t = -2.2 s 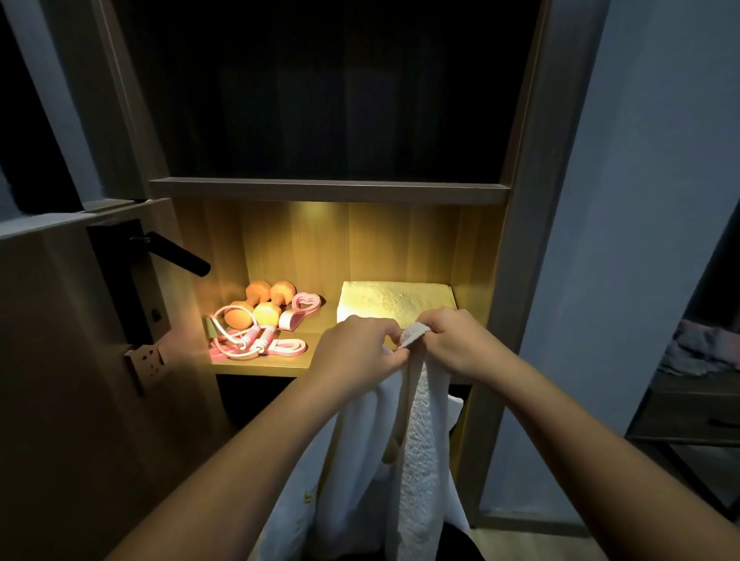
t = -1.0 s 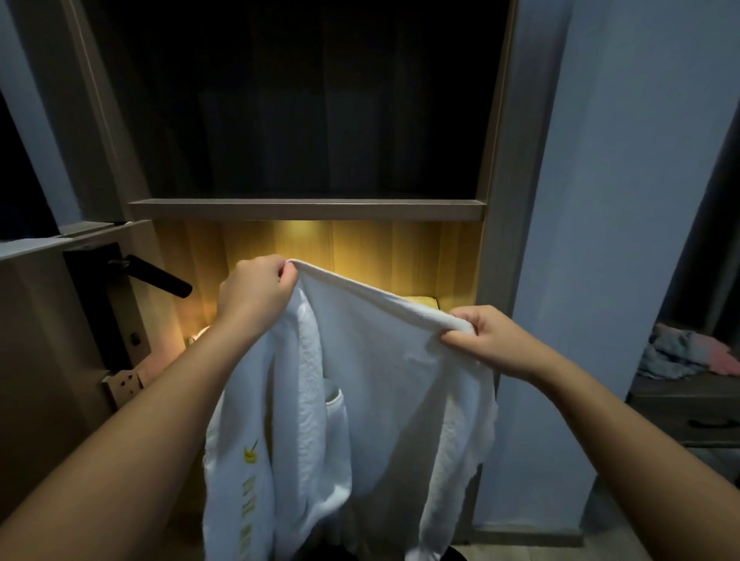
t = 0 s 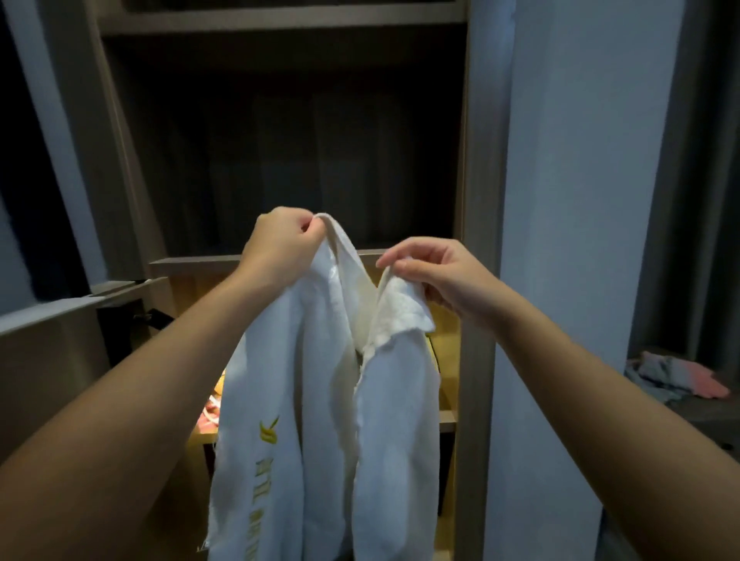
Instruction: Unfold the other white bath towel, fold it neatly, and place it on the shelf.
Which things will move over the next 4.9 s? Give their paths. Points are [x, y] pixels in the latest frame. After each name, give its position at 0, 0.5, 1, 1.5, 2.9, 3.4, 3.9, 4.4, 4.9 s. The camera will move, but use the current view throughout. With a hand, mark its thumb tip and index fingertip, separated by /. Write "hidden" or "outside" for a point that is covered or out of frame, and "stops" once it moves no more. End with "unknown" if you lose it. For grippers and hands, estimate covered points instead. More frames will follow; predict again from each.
white bath towel: [330, 405] [359, 461] outside outside outside outside outside outside [388, 440]
left hand: [323, 214]/[322, 247] [337, 273]/[346, 297] [346, 499]/[352, 521] [354, 519]/[338, 506] [357, 499]/[362, 499] [383, 502]/[399, 509] [396, 523]/[401, 538] [396, 488]/[387, 481] [371, 347]/[360, 362]
right hand: [391, 265]/[377, 268] [387, 309]/[371, 312] [389, 521]/[379, 522] [395, 530]/[399, 513] [391, 532]/[387, 544] [392, 500]/[389, 503] [400, 496]/[395, 483] [390, 449]/[394, 450] [359, 272]/[360, 269]

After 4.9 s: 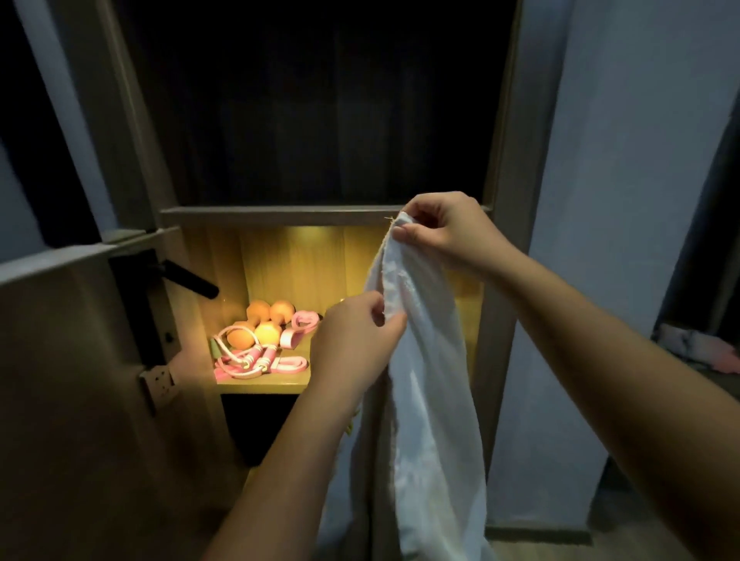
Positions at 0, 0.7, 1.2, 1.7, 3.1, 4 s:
white bath towel: [416, 405] [396, 277] [402, 369] outside outside outside
left hand: [400, 309]/[388, 325] [319, 131]/[322, 152] [346, 224]/[347, 251] [408, 448]/[400, 471] [408, 449]/[405, 459] [373, 485]/[382, 487]
right hand: [392, 227]/[392, 224] [499, 32]/[499, 55] [503, 187]/[500, 206] [465, 434]/[463, 450] [439, 482]/[439, 480] [445, 503]/[433, 496]

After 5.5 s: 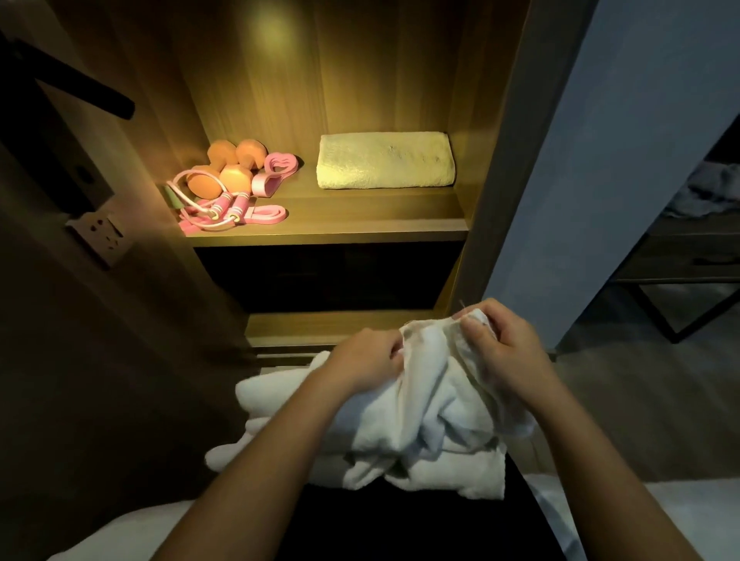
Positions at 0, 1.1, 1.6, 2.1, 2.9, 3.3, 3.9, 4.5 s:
white bath towel: [399, 416] [376, 427] [379, 428] [378, 425] [375, 429] [365, 430] [374, 426] [386, 401]
left hand: [402, 350]/[397, 358] [361, 388]/[347, 381] [360, 431]/[350, 404] [339, 420]/[349, 421] [339, 386]/[330, 381] [279, 376]/[281, 384] [307, 373]/[301, 384] [331, 300]/[328, 311]
right hand: [465, 316]/[456, 322] [385, 373]/[372, 375] [392, 380]/[388, 382] [393, 381]/[394, 381] [392, 386]/[380, 387] [387, 387]/[377, 388] [390, 384]/[380, 383] [401, 340]/[399, 350]

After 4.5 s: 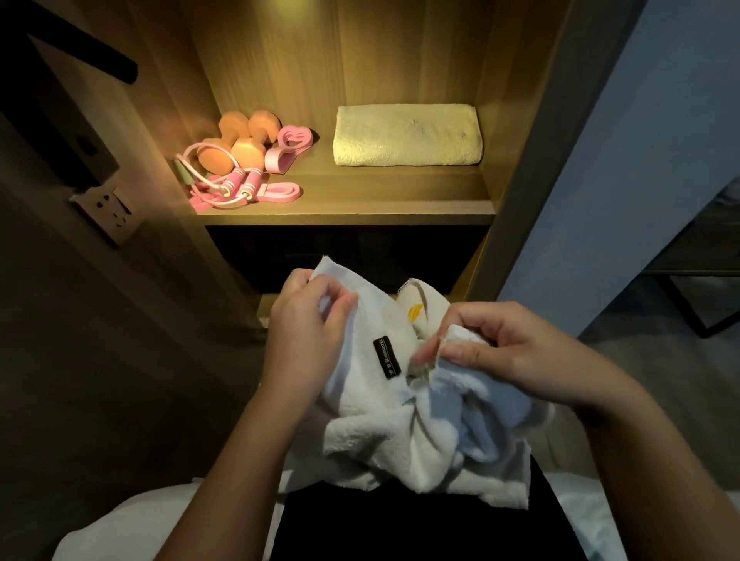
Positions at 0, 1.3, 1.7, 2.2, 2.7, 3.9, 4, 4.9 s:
white bath towel: [410, 405] [386, 406] [391, 418] [391, 424] [392, 419] [390, 403] [391, 389] [363, 145]
left hand: [351, 291]/[347, 302] [331, 301]/[331, 297] [373, 320]/[388, 312] [366, 326]/[385, 316] [375, 343]/[377, 326] [332, 288]/[336, 293] [307, 232]/[315, 233] outside
right hand: [431, 341]/[428, 352] [383, 355]/[393, 360] [392, 365]/[396, 364] [394, 355]/[402, 359] [397, 352]/[404, 357] [463, 288]/[468, 292] [483, 248]/[490, 252] outside

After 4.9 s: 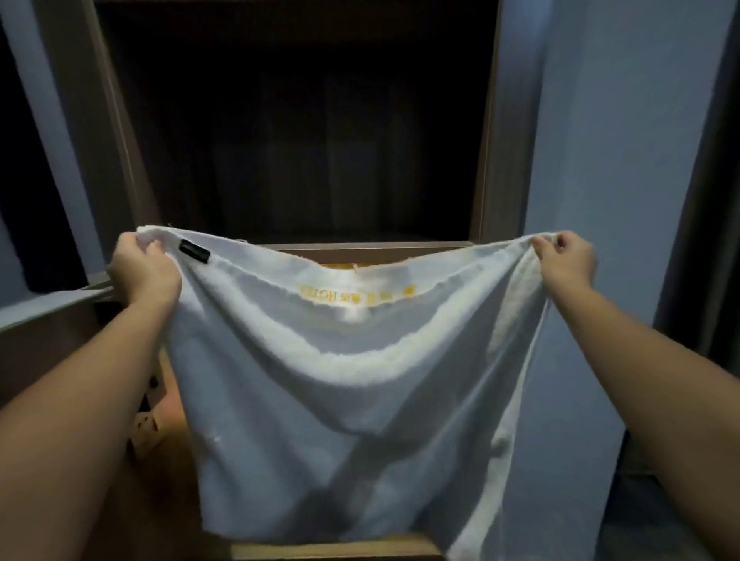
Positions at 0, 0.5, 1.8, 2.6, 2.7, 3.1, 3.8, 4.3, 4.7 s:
white bath towel: [353, 387] [362, 457] [366, 474] [389, 479] [392, 485] [397, 492] [406, 501] [401, 496] [387, 494]
left hand: [156, 247]/[156, 252] [213, 298]/[214, 303] [264, 509]/[262, 507] outside outside outside [337, 460]/[331, 433] [381, 416]/[381, 415] [360, 395]/[363, 401]
right hand: [540, 242]/[546, 259] [510, 296]/[517, 312] [400, 347]/[399, 346] [447, 345]/[448, 353] [452, 345]/[454, 352] [458, 351]/[460, 356] [383, 392]/[392, 408] [391, 398]/[402, 408] [375, 402]/[383, 411]

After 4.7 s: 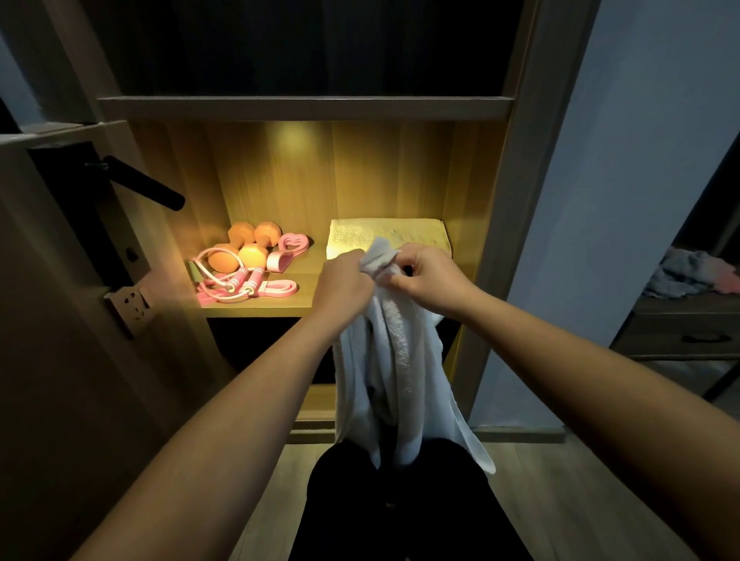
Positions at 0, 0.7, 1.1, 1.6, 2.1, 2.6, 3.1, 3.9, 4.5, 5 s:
white bath towel: [393, 364] [385, 355] [384, 346] [376, 275] [374, 325] [382, 364] [392, 353] [391, 361] [374, 327] [354, 210]
left hand: [364, 270]/[367, 277] [391, 262]/[391, 258] [221, 209]/[225, 211] [133, 150]/[135, 158] [187, 188]/[183, 194] [363, 259]/[377, 257] [373, 264]/[377, 275] [381, 284]/[392, 287] [380, 208]/[374, 238] [370, 100]/[369, 90]
right hand: [382, 275]/[391, 285] [398, 242]/[401, 251] [516, 213]/[520, 227] [628, 167]/[638, 185] [577, 198]/[573, 211] [401, 273]/[404, 281] [398, 257]/[393, 264] [391, 270]/[385, 272] [380, 220]/[366, 219] [403, 21]/[404, 26]

